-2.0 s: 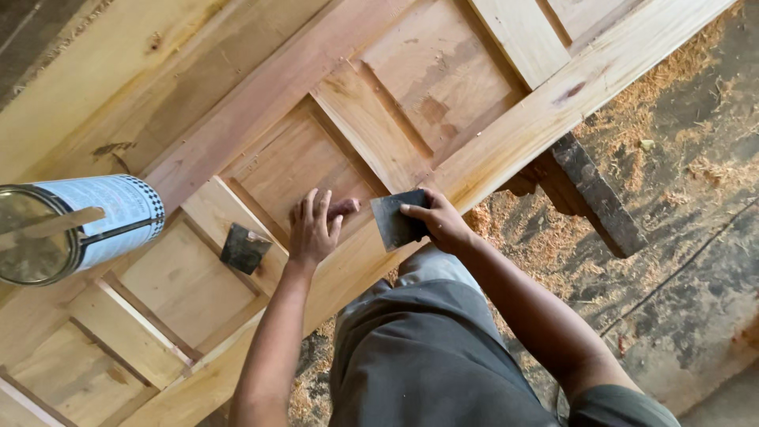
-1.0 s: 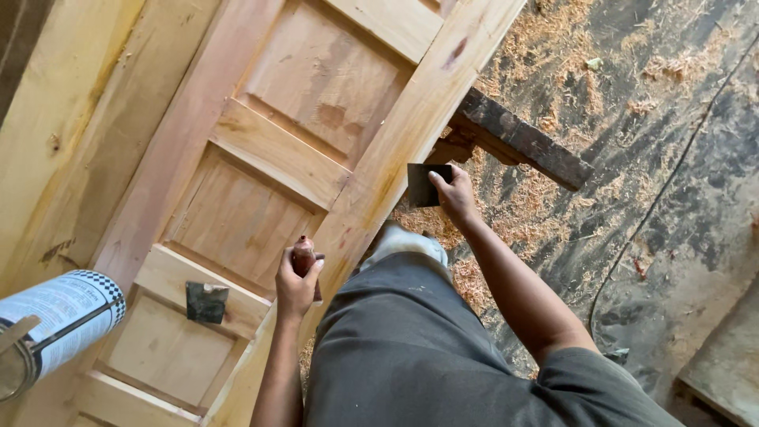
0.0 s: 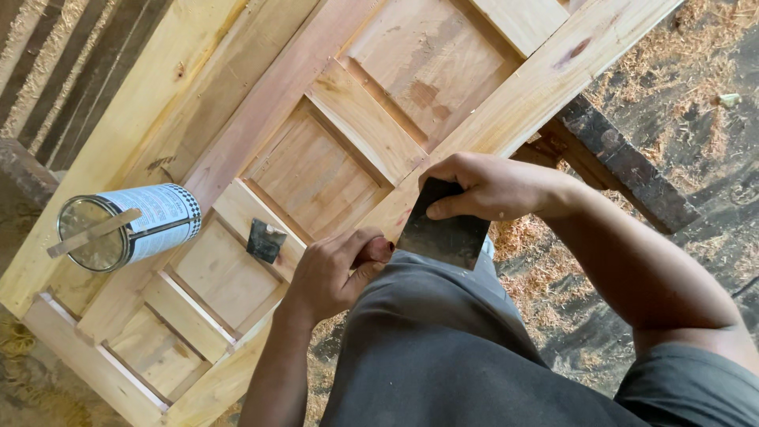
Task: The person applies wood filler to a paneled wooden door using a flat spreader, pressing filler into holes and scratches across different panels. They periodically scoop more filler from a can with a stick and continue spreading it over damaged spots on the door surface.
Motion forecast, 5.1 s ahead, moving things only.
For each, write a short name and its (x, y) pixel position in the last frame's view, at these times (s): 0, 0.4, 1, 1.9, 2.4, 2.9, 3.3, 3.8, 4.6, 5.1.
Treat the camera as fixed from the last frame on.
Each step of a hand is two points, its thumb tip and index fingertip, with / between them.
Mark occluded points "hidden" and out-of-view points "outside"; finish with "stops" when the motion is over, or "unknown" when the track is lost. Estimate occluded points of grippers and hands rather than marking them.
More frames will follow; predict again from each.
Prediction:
dark metal spreader blade: (445, 225) (410, 235) (426, 237) (460, 241) (458, 265) (456, 262) (517, 277) (693, 369) (608, 256) (613, 223)
square metal plate with filler: (266, 241) (266, 241) (266, 241) (266, 241) (266, 241) (266, 241) (370, 239) (587, 310) (578, 209) (570, 185)
dark red squeeze tube: (374, 251) (369, 258) (382, 280) (217, 163) (219, 169) (219, 169) (219, 169) hidden hidden hidden
left hand: (385, 261)/(379, 236) (380, 267)/(381, 260) (387, 281)/(397, 282) (225, 156)/(205, 126) (251, 236)/(233, 237) (274, 214)/(270, 215) (350, 224)/(366, 211) (560, 268)/(573, 253) (564, 194)/(573, 199) (559, 174)/(573, 177)
right hand: (429, 217)/(425, 207) (414, 245)/(411, 230) (412, 246)/(411, 239) (462, 222)/(458, 217) (463, 251)/(458, 240) (465, 250)/(463, 240) (528, 274)/(531, 253) (697, 377)/(681, 358) (636, 257)/(609, 250) (641, 216)/(608, 219)

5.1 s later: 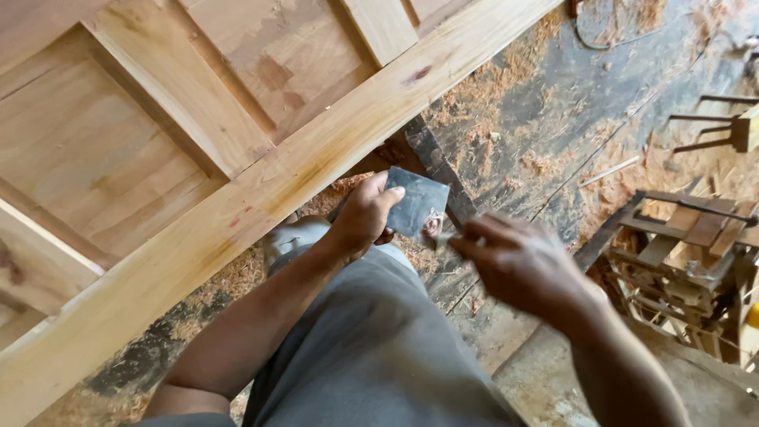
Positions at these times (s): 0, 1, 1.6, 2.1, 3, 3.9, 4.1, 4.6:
dark metal spreader blade: (446, 241) (481, 235) (603, 251) (643, 259) (666, 146) (692, 35) (673, 45) (672, 22)
square metal plate with filler: (415, 203) (439, 204) (542, 226) (594, 223) (630, 119) (624, 47) (597, 50) (594, 42)
left hand: (403, 189)/(414, 193) (421, 185)/(432, 187) (530, 213)/(535, 213) (578, 214)/(580, 217) (617, 113)/(617, 111) (613, 43)/(603, 49) (587, 52)/(569, 47) (578, 59)/(569, 50)
right hand: (466, 237)/(443, 237) (503, 237)/(482, 235) (609, 258)/(601, 255) (638, 268)/(642, 259) (669, 148)/(669, 140) (698, 35)/(693, 28) (682, 43)/(674, 43) (671, 24)/(672, 18)

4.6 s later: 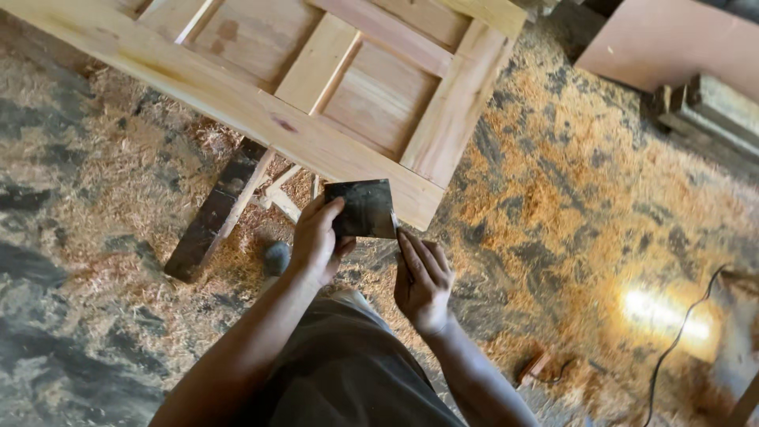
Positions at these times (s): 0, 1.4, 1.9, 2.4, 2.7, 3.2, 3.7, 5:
dark metal spreader blade: (401, 243) (331, 58) (325, 84) (294, 51) (282, 41) (269, 50) (283, 56) (272, 72)
square metal plate with filler: (361, 209) (259, 64) (261, 80) (260, 77) (253, 75) (250, 76) (197, 122) (238, 96)
left hand: (338, 201)/(344, 195) (242, 62)/(251, 63) (249, 80)/(258, 80) (247, 81)/(254, 76) (242, 77)/(249, 71) (240, 78)/(249, 73) (182, 123)/(191, 120) (222, 102)/(229, 99)
right hand: (403, 248)/(400, 235) (334, 53)/(328, 48) (324, 76)/(322, 76) (309, 55)/(286, 46) (302, 39)/(272, 33) (283, 53)/(258, 52) (291, 49)/(278, 58) (283, 82)/(266, 70)

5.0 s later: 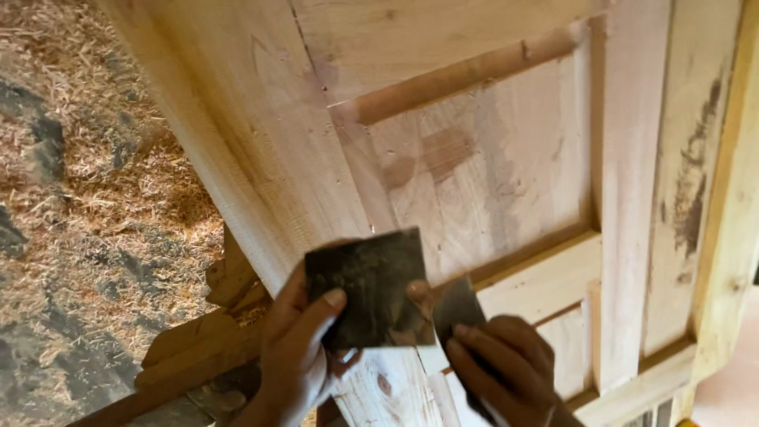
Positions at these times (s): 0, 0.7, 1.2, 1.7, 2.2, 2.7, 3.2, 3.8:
dark metal spreader blade: (460, 323) (452, 339) (478, 315) (466, 341) (458, 346) (436, 331) (429, 331) (452, 337)
square metal plate with filler: (370, 292) (210, 323) (240, 315) (366, 313) (332, 276) (316, 275) stops
left hand: (337, 293)/(349, 252) (198, 327)/(205, 288) (231, 323)/(227, 278) (347, 313)/(366, 280) (319, 290)/(326, 257) (295, 292)/(293, 259) (302, 292)/(300, 253) (303, 294)/(302, 257)
right hand: (461, 361)/(458, 337) (481, 380)/(443, 337) (493, 333)/(467, 299) (496, 371)/(463, 337) (472, 375)/(440, 347) (459, 340)/(424, 325) (450, 347)/(413, 323) (476, 358)/(438, 331)

